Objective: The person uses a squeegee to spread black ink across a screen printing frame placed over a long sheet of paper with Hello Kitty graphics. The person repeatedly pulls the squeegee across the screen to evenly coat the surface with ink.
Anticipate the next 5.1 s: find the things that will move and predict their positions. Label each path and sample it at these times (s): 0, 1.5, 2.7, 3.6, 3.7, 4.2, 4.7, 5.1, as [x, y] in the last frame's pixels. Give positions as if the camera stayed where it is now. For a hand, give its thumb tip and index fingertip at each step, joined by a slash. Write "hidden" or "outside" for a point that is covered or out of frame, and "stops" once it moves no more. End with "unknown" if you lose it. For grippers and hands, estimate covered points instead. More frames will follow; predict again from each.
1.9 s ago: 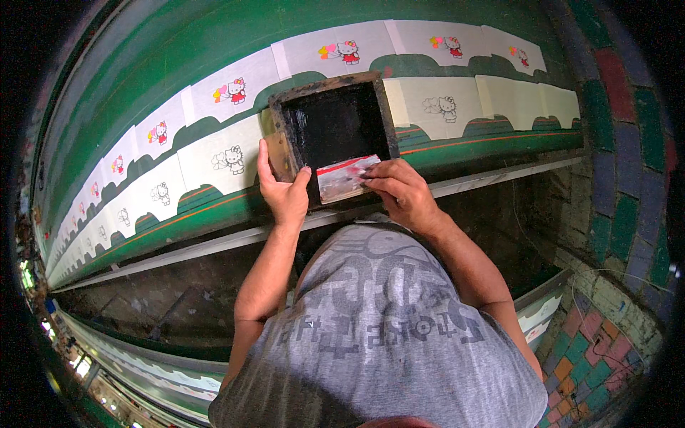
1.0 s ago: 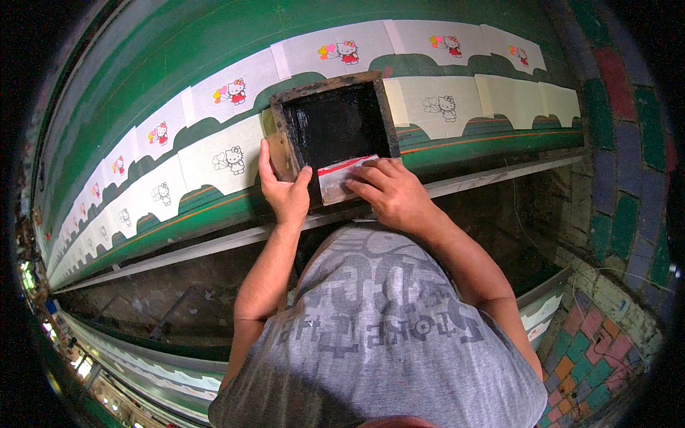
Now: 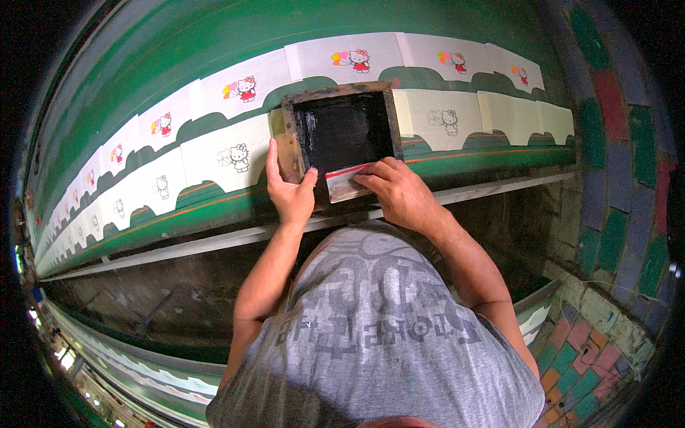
wooden screen printing frame with black ink: [342, 138] [340, 138] [346, 138] [358, 126] [388, 127] [430, 126] stops
metal squeegee with red stripe: [353, 182] [356, 182] [356, 180] [373, 178] [405, 175] [453, 167] stops
left hand: [312, 170]/[273, 139] [310, 171]/[270, 140] [306, 158]/[278, 135] [323, 163]/[282, 133] [354, 159]/[314, 126] [404, 153]/[371, 119] [408, 153]/[372, 118] [409, 150]/[375, 117]
right hand: [381, 193]/[360, 177] [378, 195]/[363, 182] [378, 194]/[360, 177] [395, 188]/[385, 177] [425, 186]/[419, 176] [471, 179]/[470, 171] stops

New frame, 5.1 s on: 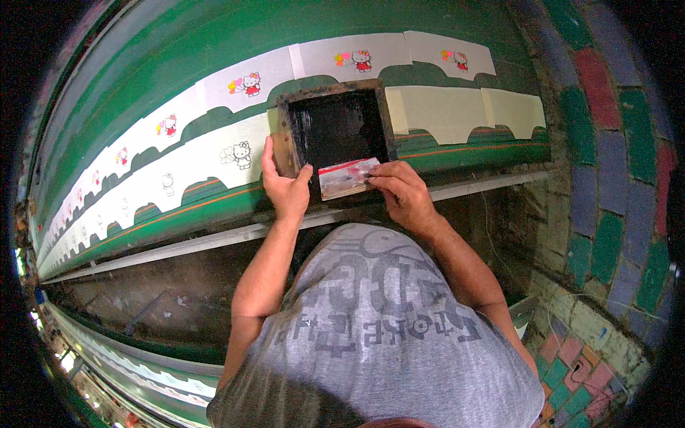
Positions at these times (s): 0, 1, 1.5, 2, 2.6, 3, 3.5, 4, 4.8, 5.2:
wooden screen printing frame with black ink: [337, 136] [338, 135] [338, 135] [338, 137] [339, 132] [389, 123] [443, 124] stops
metal squeegee with red stripe: [349, 179] [351, 178] [350, 179] [344, 148] [346, 180] [401, 172] [456, 165] [453, 155] [443, 115] [452, 161]
left hand: [308, 166]/[269, 137] [308, 165]/[270, 137] [309, 164]/[271, 137] [296, 157]/[271, 135] [307, 163]/[270, 135] [358, 156]/[321, 124] [415, 148]/[385, 114] [417, 145]/[387, 111] [413, 137]/[387, 114] [418, 139]/[386, 113]
right hand: [381, 189]/[372, 180] [381, 190]/[370, 179] [376, 183]/[357, 168] [372, 155]/[351, 141] [367, 192]/[355, 178] [424, 183]/[415, 170] [475, 178]/[470, 166] [472, 163]/[458, 150] [466, 124]/[447, 109] [465, 176]/[454, 157]

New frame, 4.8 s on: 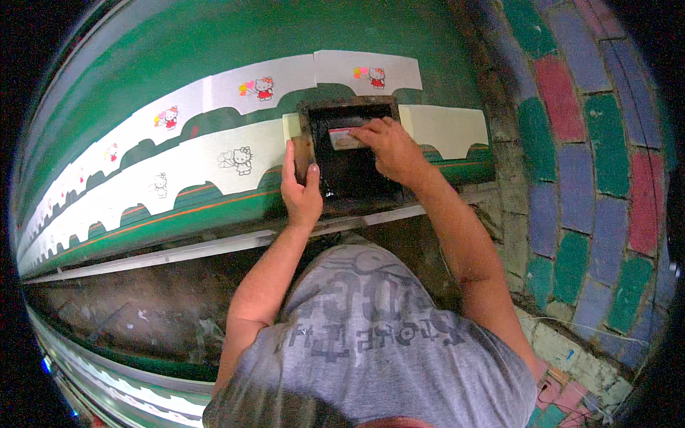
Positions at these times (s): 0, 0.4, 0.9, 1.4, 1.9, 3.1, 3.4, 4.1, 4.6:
wooden screen printing frame with black ink: [352, 151] [353, 147] [386, 137] [445, 141] [450, 142] [448, 135] [470, 137] [264, 231] [183, 351]
metal squeegee with red stripe: [352, 138] [359, 189] [395, 184] [454, 179] [457, 167] [454, 175] [467, 180] [316, 262] [222, 353]
left hand: [315, 164]/[290, 141] [322, 166]/[288, 140] [353, 166]/[324, 132] [421, 162]/[398, 130] [427, 160]/[402, 129] [421, 153]/[400, 124] [434, 158]/[424, 128] [268, 279]/[218, 296] [212, 378]/[199, 396]
right hand: [379, 147]/[356, 131] [374, 204]/[359, 185] [414, 195]/[411, 183] [470, 188]/[466, 178] [473, 168]/[461, 158] [464, 194]/[460, 176] [492, 171]/[494, 158] [364, 189]/[352, 183] [210, 292]/[200, 296]

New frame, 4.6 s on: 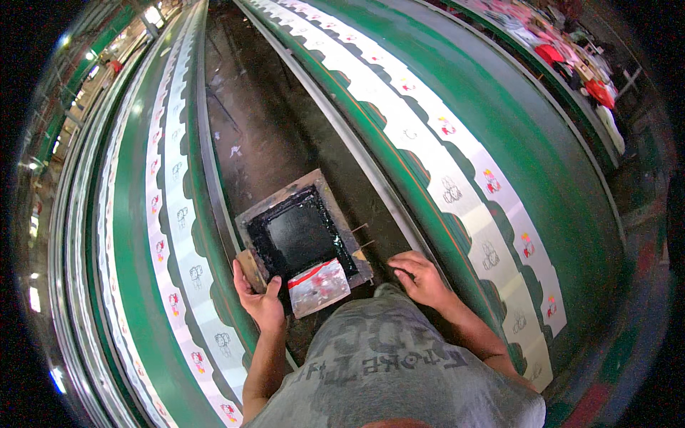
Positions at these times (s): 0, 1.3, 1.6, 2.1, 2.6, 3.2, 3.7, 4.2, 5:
wooden screen printing frame with black ink: [301, 240] [214, 91] [219, 68] [202, 53] [201, 46] [213, 20] [201, 23] [201, 16] [208, 5]
metal squeegee with red stripe: [319, 288] [222, 107] [223, 82] [209, 59] [206, 50] [213, 26] [204, 25] [204, 19] [209, 7]
left hand: [278, 278]/[238, 258] [200, 108]/[181, 109] [203, 82]/[187, 81] [193, 60]/[178, 62] [192, 52]/[180, 54] [203, 26]/[194, 26] [195, 25]/[186, 28] [196, 19]/[188, 21] [202, 6]/[196, 8]
right hand: [398, 270]/[392, 261] [261, 82]/[264, 86] [262, 72]/[266, 77] [245, 39]/[247, 43] [233, 27]/[233, 28] [243, 21]/[243, 21] [228, 13]/[226, 13] [224, 7]/[223, 8] [228, 1]/[227, 0]

